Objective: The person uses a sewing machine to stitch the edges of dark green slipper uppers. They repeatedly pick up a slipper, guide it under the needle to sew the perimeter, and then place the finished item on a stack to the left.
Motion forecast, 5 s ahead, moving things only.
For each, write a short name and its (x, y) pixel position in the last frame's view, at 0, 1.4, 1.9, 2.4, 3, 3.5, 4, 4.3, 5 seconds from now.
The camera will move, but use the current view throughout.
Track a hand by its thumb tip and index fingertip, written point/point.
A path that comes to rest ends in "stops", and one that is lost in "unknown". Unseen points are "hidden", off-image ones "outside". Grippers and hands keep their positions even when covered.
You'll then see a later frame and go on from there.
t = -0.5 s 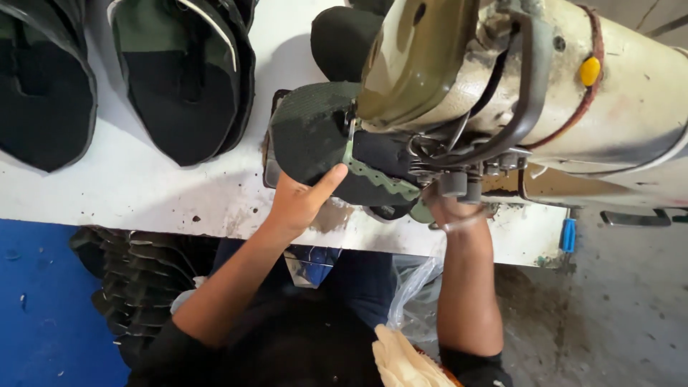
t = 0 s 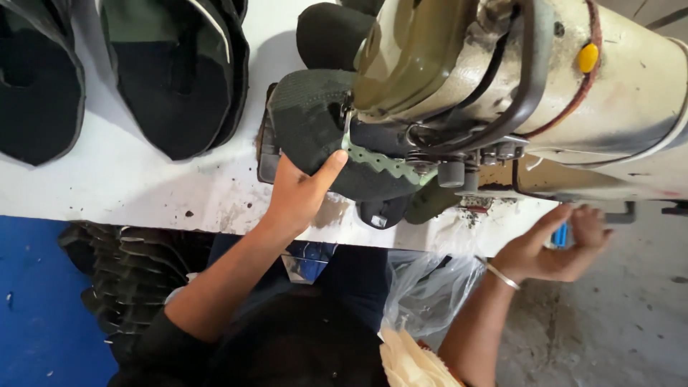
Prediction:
dark green slipper upper with light green eyelet trim: (338, 138) (341, 129) (352, 117) (333, 40) (339, 14) (351, 25) stops
dark green slipper upper with light green eyelet trim: (172, 73) (172, 73) (172, 73) (172, 73) (172, 73) (172, 73) (178, 66) (138, 74) (295, 236)
black oval tongue piece: (382, 212) (382, 212) (382, 212) (382, 212) (382, 212) (382, 212) (394, 211) (406, 240) (381, 253)
left hand: (341, 158)/(338, 144) (344, 138)/(331, 109) (334, 104)/(341, 101) (323, 44)/(329, 51) (321, 36)/(332, 29) (303, 110)/(302, 105) (193, 154)/(155, 119) (126, 162)/(114, 138) (238, 240)/(243, 219)
right hand: (566, 207)/(575, 209) outside outside outside (425, 150)/(427, 136) (411, 173)/(428, 164) (387, 228)/(417, 214) (423, 243)/(428, 235) (390, 246)/(392, 232)

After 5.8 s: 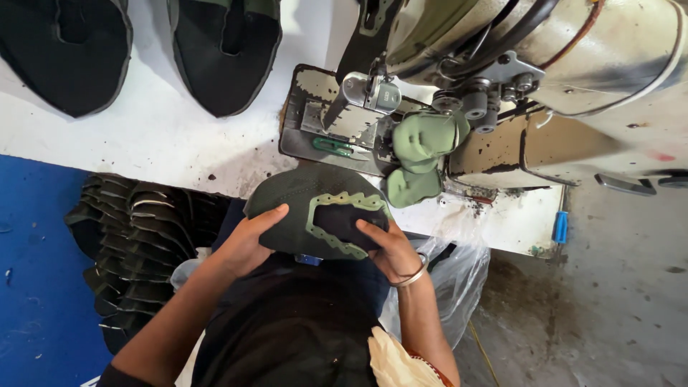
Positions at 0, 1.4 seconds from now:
right hand: (361, 224)/(353, 205) (379, 212)/(356, 206)

